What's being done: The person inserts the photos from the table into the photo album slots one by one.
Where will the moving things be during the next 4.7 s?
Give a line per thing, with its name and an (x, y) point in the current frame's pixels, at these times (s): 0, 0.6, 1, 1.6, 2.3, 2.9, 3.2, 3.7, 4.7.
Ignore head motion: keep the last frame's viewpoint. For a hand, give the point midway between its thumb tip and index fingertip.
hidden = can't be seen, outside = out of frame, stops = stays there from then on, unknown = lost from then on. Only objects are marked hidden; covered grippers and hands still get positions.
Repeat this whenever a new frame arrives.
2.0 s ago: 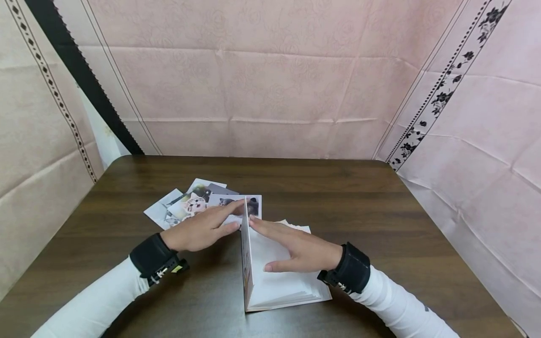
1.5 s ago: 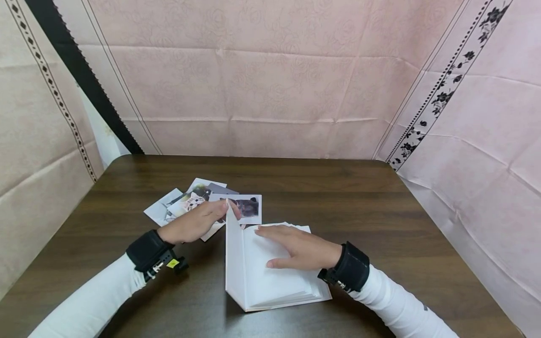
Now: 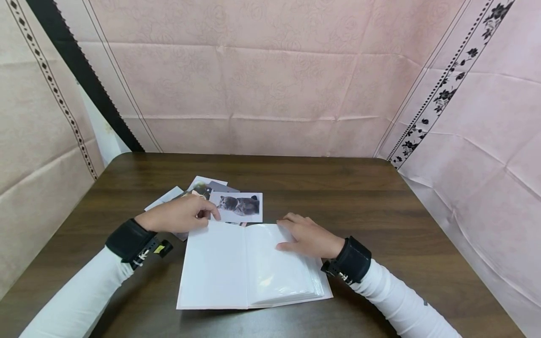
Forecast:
left hand: (211, 220) (213, 230) (216, 238) (217, 238) (213, 204) (216, 201) (217, 201) (217, 200) (220, 197)

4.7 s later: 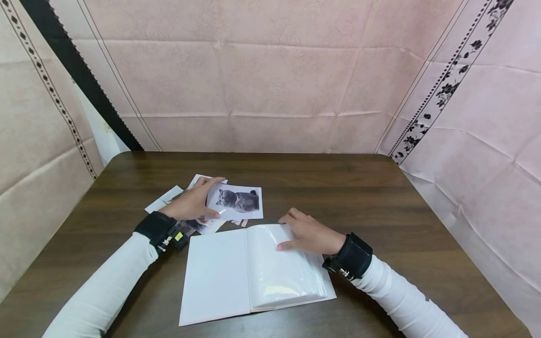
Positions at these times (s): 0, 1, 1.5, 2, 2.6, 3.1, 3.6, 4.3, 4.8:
gray cat photo: (235, 202) (237, 188) (241, 190) (241, 189) (243, 190) (246, 190) stops
left hand: (220, 196) (215, 179) (215, 178) (215, 180) (216, 182) (219, 185) stops
right hand: (276, 237) (277, 237) (276, 237) (277, 234) (278, 228) (282, 223) (280, 219) stops

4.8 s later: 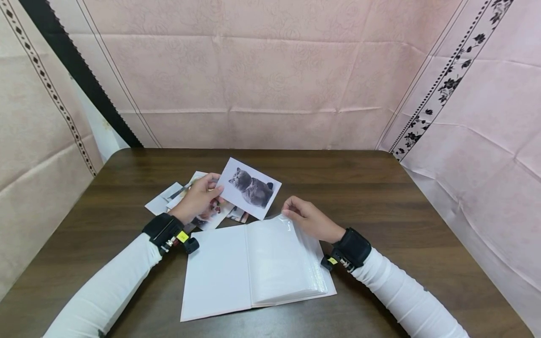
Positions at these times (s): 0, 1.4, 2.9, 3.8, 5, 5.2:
left hand: (222, 183) (228, 181) (233, 177) stops
right hand: (281, 214) (281, 203) (280, 206) stops

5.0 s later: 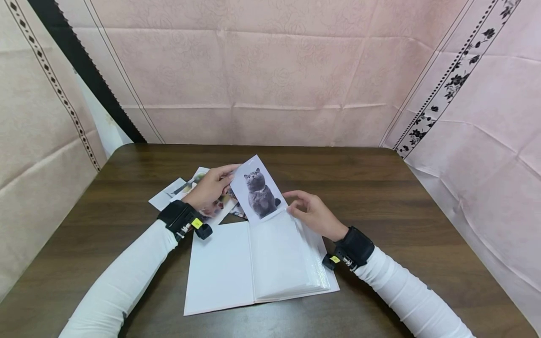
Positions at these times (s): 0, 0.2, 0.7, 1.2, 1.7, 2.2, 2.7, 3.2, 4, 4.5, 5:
left hand: (236, 171) (235, 171) (236, 170) (235, 170) (237, 171) (241, 174) (245, 179) stops

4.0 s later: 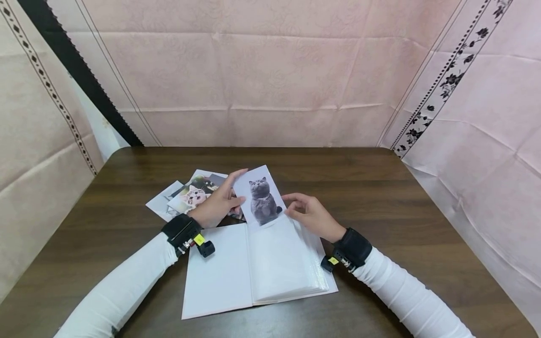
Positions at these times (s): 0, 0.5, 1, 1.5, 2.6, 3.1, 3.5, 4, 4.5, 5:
gray cat photo: (261, 199) (261, 199) (262, 200) (263, 201) (266, 205) (267, 206) (268, 208) (268, 211) (269, 213) (269, 219)
left hand: (243, 184) (244, 184) (244, 184) (246, 185) (249, 188) (250, 188) (250, 189) (251, 191) (252, 192) (254, 196)

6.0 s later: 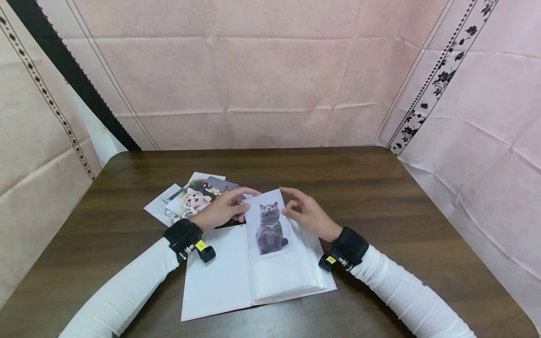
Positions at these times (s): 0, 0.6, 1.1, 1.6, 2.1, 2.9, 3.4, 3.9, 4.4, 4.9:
gray cat photo: (269, 225) (270, 228) (270, 231) (270, 233) (271, 237) (272, 243) (272, 246) (274, 252) stops
left hand: (253, 201) (253, 202) (254, 204) (254, 206) (255, 207) (256, 211) (257, 213) (258, 217) stops

